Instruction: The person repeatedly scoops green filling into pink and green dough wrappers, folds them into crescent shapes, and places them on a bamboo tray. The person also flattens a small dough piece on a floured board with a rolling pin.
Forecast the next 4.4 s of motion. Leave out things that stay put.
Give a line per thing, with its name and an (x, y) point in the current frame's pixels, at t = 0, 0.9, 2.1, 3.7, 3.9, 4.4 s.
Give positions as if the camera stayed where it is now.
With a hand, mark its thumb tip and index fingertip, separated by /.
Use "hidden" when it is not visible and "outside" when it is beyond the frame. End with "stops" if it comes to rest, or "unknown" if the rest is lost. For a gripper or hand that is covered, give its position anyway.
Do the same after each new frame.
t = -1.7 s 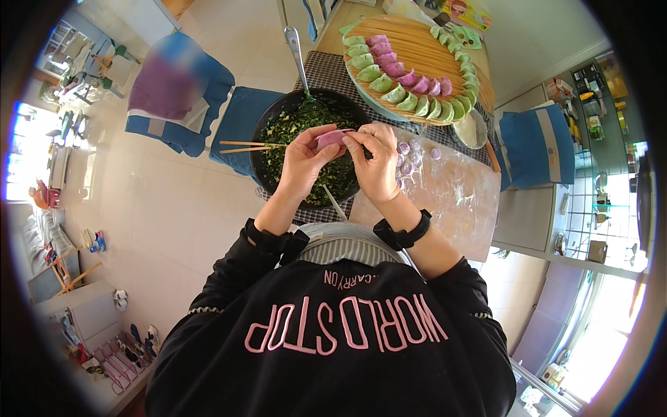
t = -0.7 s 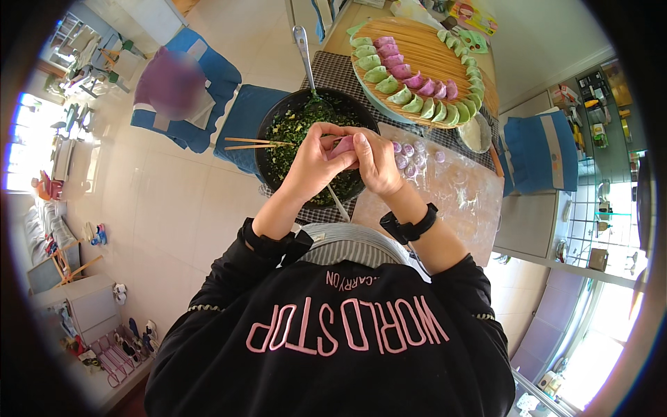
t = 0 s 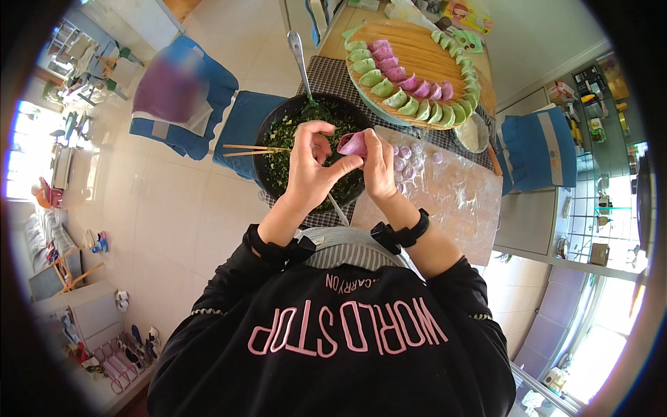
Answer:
pink dumpling: (352, 145) (350, 160) (349, 176) hidden (399, 159) (393, 165)
left hand: (356, 161)/(338, 130) (348, 136)/(370, 132) (347, 143)/(371, 147) (396, 165)/(400, 139) (398, 170)/(403, 144) (395, 172)/(405, 147)
right hand: (364, 135)/(350, 143) (356, 139)/(339, 155) (354, 149)/(342, 168) (389, 172)/(386, 151) (395, 162)/(393, 143) (393, 170)/(396, 133)

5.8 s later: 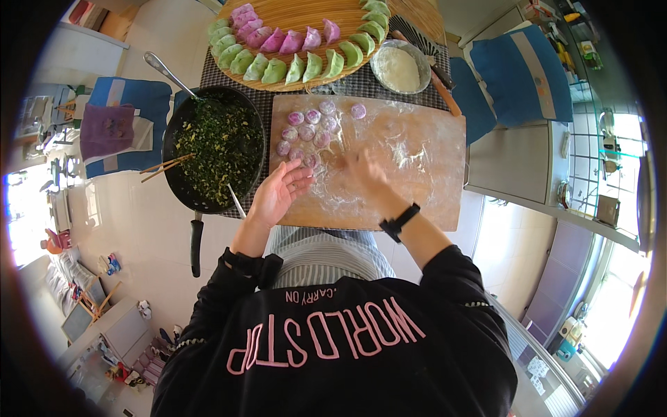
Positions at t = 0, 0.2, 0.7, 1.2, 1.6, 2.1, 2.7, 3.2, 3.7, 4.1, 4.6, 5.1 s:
pink dumpling: hidden (373, 165) (354, 27) (344, 24) stops
small pink dough piece: (357, 111) (357, 111) (357, 111) (357, 111) (357, 111) (357, 111) (352, 152) (336, 159) (355, 162) (369, 164) (385, 167) (397, 176)
wooden rolling pin: (436, 81) (436, 81) (436, 81) (436, 81) (436, 81) (436, 81) (436, 81) (436, 81) (436, 81) (446, 69) (411, 198) (409, 186)
left hand: (279, 162)/(300, 161) (267, 166)/(287, 163) (241, 169)/(258, 160) (242, 170)/(255, 161) (308, 166)/(310, 178) (350, 128)/(350, 126) (344, 149)/(345, 148) (328, 156)/(329, 151) (390, 163)/(390, 143) (393, 143)/(388, 124) (385, 170)/(380, 158) (393, 175)/(392, 172)
right hand: (353, 173)/(351, 161) (375, 169)/(369, 159) (351, 18)/(349, 18) (350, 10)/(352, 5) (437, 130)/(439, 129) (428, 85)/(428, 78) (405, 132)/(403, 118) (368, 198)/(357, 178) (433, 128)/(435, 111) (449, 95)/(451, 84) (425, 199)/(421, 190) (407, 159)/(419, 141)

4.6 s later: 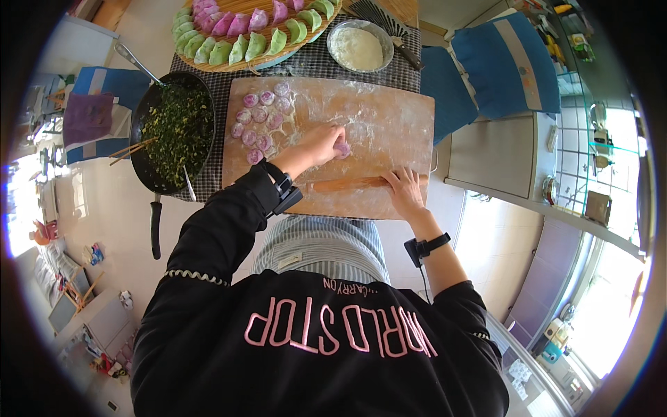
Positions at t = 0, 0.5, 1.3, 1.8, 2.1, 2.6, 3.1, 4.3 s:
small pink dough piece: (342, 149) (356, 159) (354, 171) (354, 170) (354, 162) (352, 161) (349, 160) (343, 154)
wooden rolling pin: (368, 182) (365, 169) (359, 181) (357, 183) (361, 156) (361, 160) (360, 161) (357, 155)
left hand: (344, 154)/(339, 141) (353, 159)/(352, 155) (352, 160)/(352, 158) (347, 159)/(349, 157) (353, 156)/(352, 150) stops
right hand: (388, 186)/(384, 176) (369, 143)/(383, 124) (367, 163)/(380, 144) (365, 162)/(379, 142) (364, 126)/(379, 107) (361, 136)/(376, 117) (360, 140)/(373, 120) (353, 134)/(367, 113)

